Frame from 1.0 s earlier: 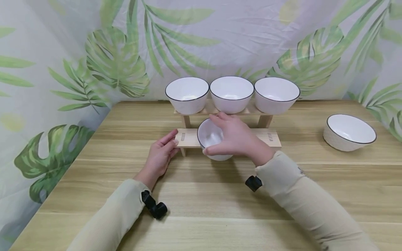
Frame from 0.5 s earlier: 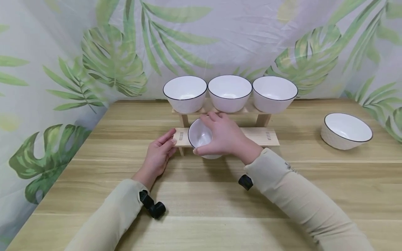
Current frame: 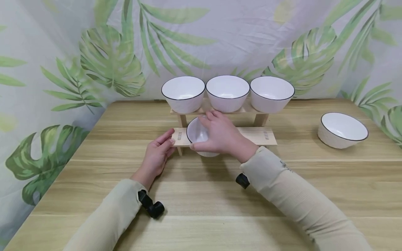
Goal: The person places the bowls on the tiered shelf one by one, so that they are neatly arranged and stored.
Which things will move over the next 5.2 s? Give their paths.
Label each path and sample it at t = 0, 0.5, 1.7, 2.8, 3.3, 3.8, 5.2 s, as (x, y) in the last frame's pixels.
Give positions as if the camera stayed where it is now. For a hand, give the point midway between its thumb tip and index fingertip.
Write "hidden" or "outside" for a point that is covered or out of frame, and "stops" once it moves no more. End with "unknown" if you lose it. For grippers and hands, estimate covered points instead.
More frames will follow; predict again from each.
right hand: (188, 131) (186, 129) (185, 126) (232, 97) (268, 83) (300, 81) (340, 107)

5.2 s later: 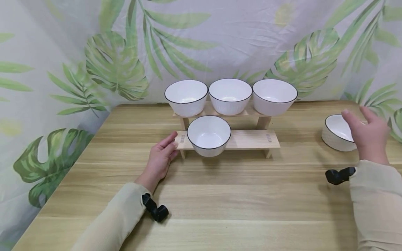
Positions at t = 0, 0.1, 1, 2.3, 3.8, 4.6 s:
white bowl with dark rim: (347, 132) (347, 132) (346, 132) (346, 135) (319, 130) (280, 136)
right hand: (344, 109) (344, 111) (335, 123) (331, 127) (305, 119) (266, 129)

